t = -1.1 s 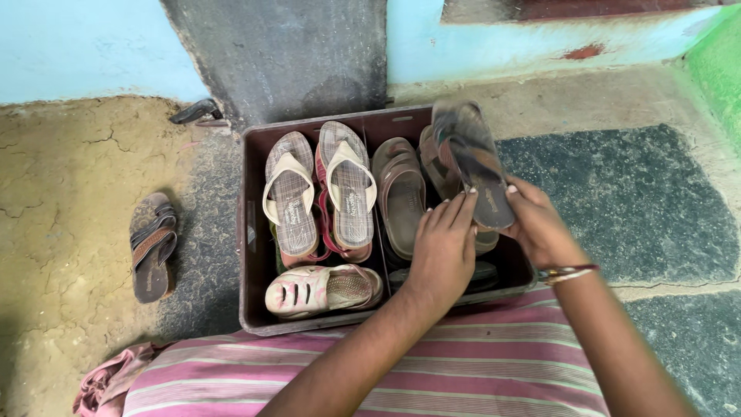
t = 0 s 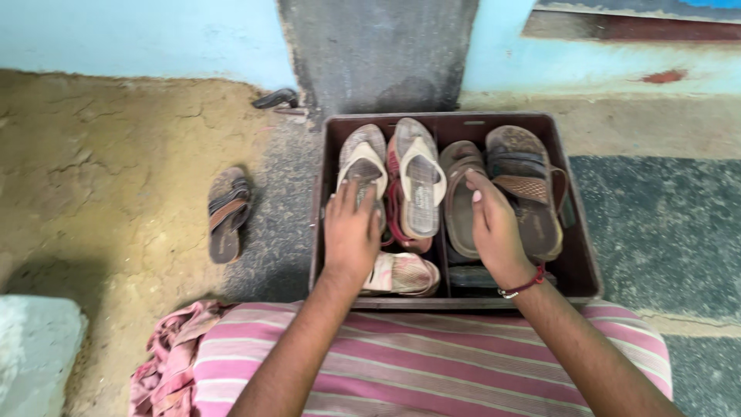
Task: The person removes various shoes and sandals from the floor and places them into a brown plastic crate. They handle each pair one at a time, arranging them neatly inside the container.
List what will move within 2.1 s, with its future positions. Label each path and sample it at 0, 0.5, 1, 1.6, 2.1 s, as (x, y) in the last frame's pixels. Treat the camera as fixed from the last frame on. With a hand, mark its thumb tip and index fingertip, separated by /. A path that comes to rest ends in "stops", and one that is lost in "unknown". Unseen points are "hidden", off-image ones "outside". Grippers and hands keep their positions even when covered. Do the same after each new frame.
dark sandal with brown and black straps: (228, 214) (228, 214) (228, 214) (234, 203) (229, 177)
left hand: (375, 215)/(371, 184) (261, 241)/(248, 214) (263, 250)/(248, 231) (256, 238)/(245, 218) (247, 225)/(238, 199)
right hand: (476, 194)/(469, 174) (372, 203)/(362, 184) (319, 222)/(310, 205) (314, 220)/(304, 209) (323, 216)/(309, 202)

